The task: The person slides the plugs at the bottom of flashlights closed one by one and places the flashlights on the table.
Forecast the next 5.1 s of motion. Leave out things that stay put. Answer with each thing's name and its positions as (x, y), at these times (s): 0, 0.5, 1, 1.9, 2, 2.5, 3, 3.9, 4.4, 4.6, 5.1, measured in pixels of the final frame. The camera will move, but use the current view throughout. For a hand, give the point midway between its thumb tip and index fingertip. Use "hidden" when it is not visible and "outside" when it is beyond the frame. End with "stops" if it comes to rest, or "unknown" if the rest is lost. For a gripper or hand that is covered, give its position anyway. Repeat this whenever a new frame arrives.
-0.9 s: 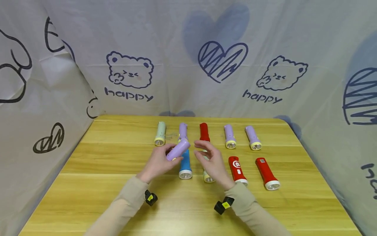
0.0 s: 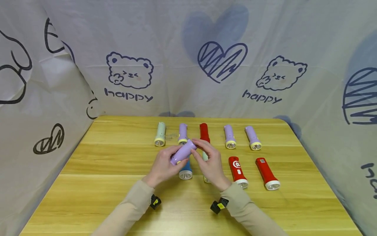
purple flashlight with yellow rim: (182, 153) (184, 152) (184, 152) (183, 151) (183, 151) (185, 151) (184, 150) (187, 152) (186, 152) (186, 152) (171, 148)
left hand: (185, 151) (187, 151) (188, 151) (186, 150) (187, 150) (188, 151) (188, 149) (191, 151) (190, 151) (189, 151) (175, 144)
right hand: (191, 145) (191, 143) (192, 143) (192, 145) (192, 144) (192, 144) (192, 143) (195, 144) (195, 144) (194, 145) (202, 146)

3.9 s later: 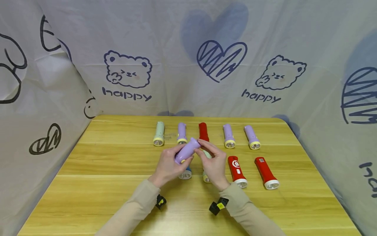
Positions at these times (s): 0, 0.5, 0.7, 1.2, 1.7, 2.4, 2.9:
purple flashlight with yellow rim: (186, 151) (185, 152) (185, 152) (170, 148) (158, 153) (157, 163) (158, 165)
left hand: (190, 150) (189, 151) (188, 151) (174, 143) (161, 149) (161, 158) (162, 160)
right hand: (194, 143) (194, 144) (193, 145) (201, 145) (207, 149) (207, 151) (206, 153)

